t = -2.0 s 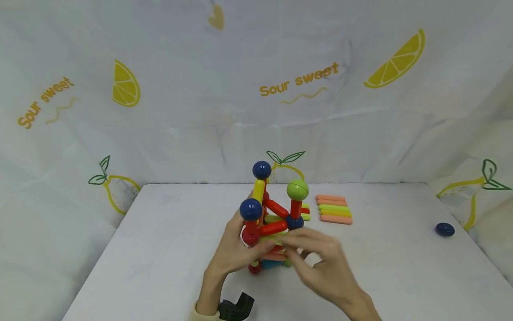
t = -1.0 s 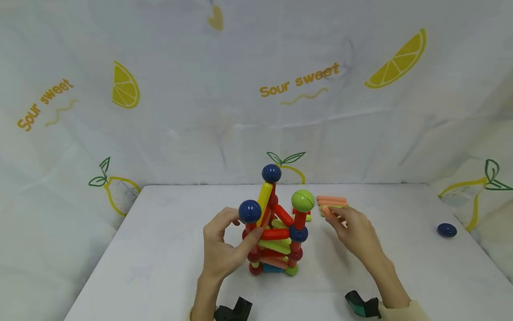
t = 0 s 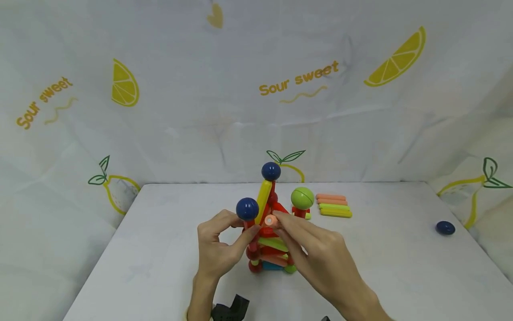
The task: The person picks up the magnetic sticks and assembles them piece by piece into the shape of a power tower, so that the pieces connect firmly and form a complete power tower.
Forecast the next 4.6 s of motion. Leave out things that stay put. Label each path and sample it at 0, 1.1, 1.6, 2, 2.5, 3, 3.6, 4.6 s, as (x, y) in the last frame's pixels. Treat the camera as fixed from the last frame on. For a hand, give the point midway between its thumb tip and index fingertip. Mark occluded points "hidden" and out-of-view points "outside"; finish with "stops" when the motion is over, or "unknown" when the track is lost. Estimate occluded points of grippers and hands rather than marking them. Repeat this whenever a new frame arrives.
magnetic stick-and-ball tower: (273, 230) (269, 232) (268, 232) (267, 231) (273, 230) (274, 228) (270, 227) (259, 231)
long pink magnetic stick: (273, 222) (266, 217) (263, 215) (263, 215) (274, 219) (265, 212) (254, 201) (249, 203)
left hand: (259, 222) (260, 222) (260, 222) (260, 223) (252, 233) (258, 221) (270, 237) (247, 232)
right hand: (278, 228) (275, 227) (271, 225) (274, 226) (299, 222) (285, 238) (276, 247) (337, 220)

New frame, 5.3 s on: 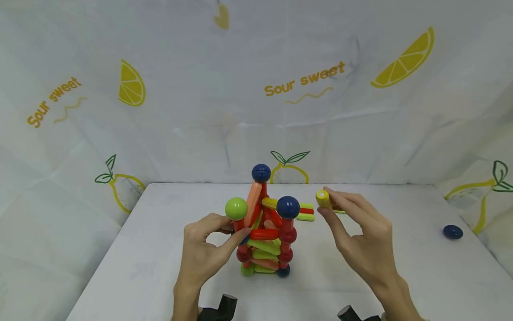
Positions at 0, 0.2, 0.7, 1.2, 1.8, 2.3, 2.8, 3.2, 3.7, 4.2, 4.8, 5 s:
long pink magnetic stick: (252, 202) (253, 203) (252, 202) (254, 200) (253, 199) (253, 198) (254, 198) (254, 198) (257, 195) (258, 195) (259, 191) (259, 191)
long yellow magnetic stick: (324, 200) (288, 240) (253, 231) (255, 223) (250, 221) (252, 216) (265, 221) (265, 222) (266, 218) (267, 219) (257, 216) (267, 220)
short lime green magnetic stick: (305, 218) (305, 218) (305, 218) (305, 218) (305, 218) (305, 218) (305, 218) (309, 213) (313, 208) (274, 201) (255, 204) (265, 204)
right hand: (325, 207) (298, 241) (261, 237) (267, 233) (263, 229) (261, 224) unknown

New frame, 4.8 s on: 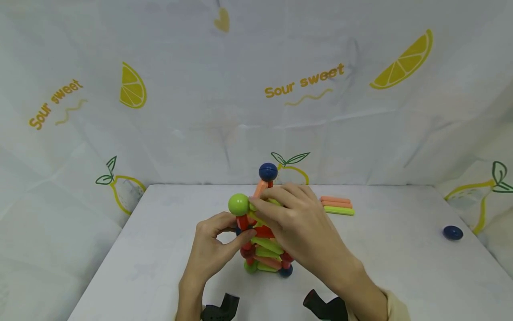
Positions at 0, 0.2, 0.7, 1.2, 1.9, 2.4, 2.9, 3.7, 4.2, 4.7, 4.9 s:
long pink magnetic stick: (260, 192) (260, 192) (265, 190) (267, 198) (277, 207) (277, 207) (277, 205) (276, 204) (272, 213) (268, 223) (269, 227)
long yellow magnetic stick: (258, 217) (268, 221) (254, 214) (248, 204) (259, 204) (258, 206) hidden hidden (263, 192) (264, 202) (270, 205)
short lime green magnetic stick: (256, 205) (266, 205) (253, 197) (248, 192) (255, 195) (256, 195) (256, 195) (255, 194) (258, 181) (265, 187) (271, 190)
short red magnetic stick: (308, 213) (308, 213) (308, 213) (308, 213) (308, 189) (307, 173) (265, 213) (272, 212) (248, 199) (243, 197) (247, 197)
left hand: (257, 228) (254, 230) (247, 215) (272, 218) (270, 229) (263, 220) (254, 218) (251, 236) (246, 221) (270, 230) (269, 231)
right hand: (261, 213) (277, 201) (279, 224) (320, 179) (311, 219) (308, 182) (280, 220) (300, 218) (278, 242) unknown

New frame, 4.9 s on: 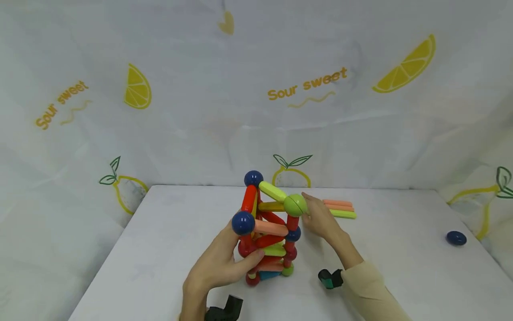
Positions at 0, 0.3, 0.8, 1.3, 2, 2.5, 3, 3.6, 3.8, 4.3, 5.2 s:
short lime green magnetic stick: (273, 192) (280, 196) (282, 194) (283, 190) (283, 189) (282, 187) (286, 192) stops
short red magnetic stick: (249, 199) (254, 199) (257, 195) (259, 192) stops
short lime green magnetic stick: (310, 201) (309, 190) (308, 174) (276, 213) (265, 210) (271, 211) stops
long lime green magnetic stick: (341, 214) (341, 214) (341, 214) (341, 214) (341, 214) (341, 214) (341, 214) (334, 216) (329, 188) (318, 177) (293, 180)
right hand: (306, 207) (312, 221) (309, 182) (284, 223) (274, 221) (280, 207) (340, 202) (338, 216) (331, 191) (307, 174) (334, 178)

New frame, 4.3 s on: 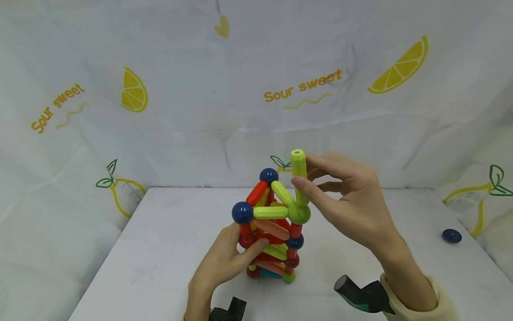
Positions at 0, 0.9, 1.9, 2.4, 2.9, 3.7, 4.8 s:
long lime green magnetic stick: (300, 177) (287, 181) stops
long pink magnetic stick: (331, 206) (331, 206) (325, 204) (294, 155) (269, 162) stops
right hand: (302, 174) (330, 178) (330, 206) (300, 161) (277, 165) (286, 166) (304, 176)

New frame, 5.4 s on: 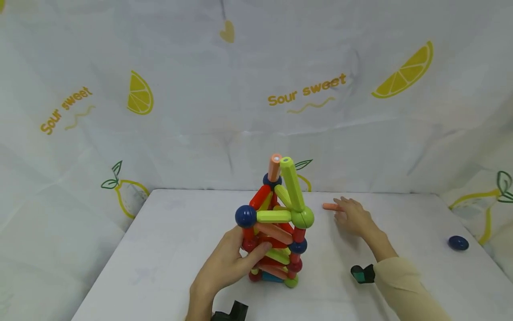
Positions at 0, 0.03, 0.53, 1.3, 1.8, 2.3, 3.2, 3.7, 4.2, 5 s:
magnetic stick-and-ball tower: (273, 236) (273, 236) (291, 247) (297, 251) (308, 250) (310, 246) stops
long pink magnetic stick: (275, 232) (275, 232) (298, 246) (311, 232) (319, 223) (319, 218) stops
short lime green magnetic stick: (284, 196) (284, 196) (296, 205) (301, 214) (304, 211) (302, 208) stops
short red magnetic stick: (261, 197) (260, 197) (273, 215) (290, 237) (313, 232) (315, 227) (316, 227) (315, 227) (311, 227) (316, 226)
short lime green magnetic stick: (274, 217) (274, 216) (299, 229) (320, 236) (326, 211) (323, 205) (320, 200) (321, 202) (323, 201) (325, 206)
long lime green magnetic stick: (293, 185) (292, 184) (315, 190) (324, 192) (319, 174) (317, 167) (315, 172) stops
long pink magnetic stick: (274, 168) (274, 167) (286, 180) (293, 196) (302, 194) (302, 192) stops
long pink magnetic stick: (331, 207) (331, 207) (336, 214) (380, 184) (342, 199) (341, 197) (338, 193) stops
left hand: (276, 237) (276, 238) (275, 247) (297, 245) (316, 242) stops
right hand: (342, 209) (342, 211) (341, 215) (386, 184) (363, 206) unknown

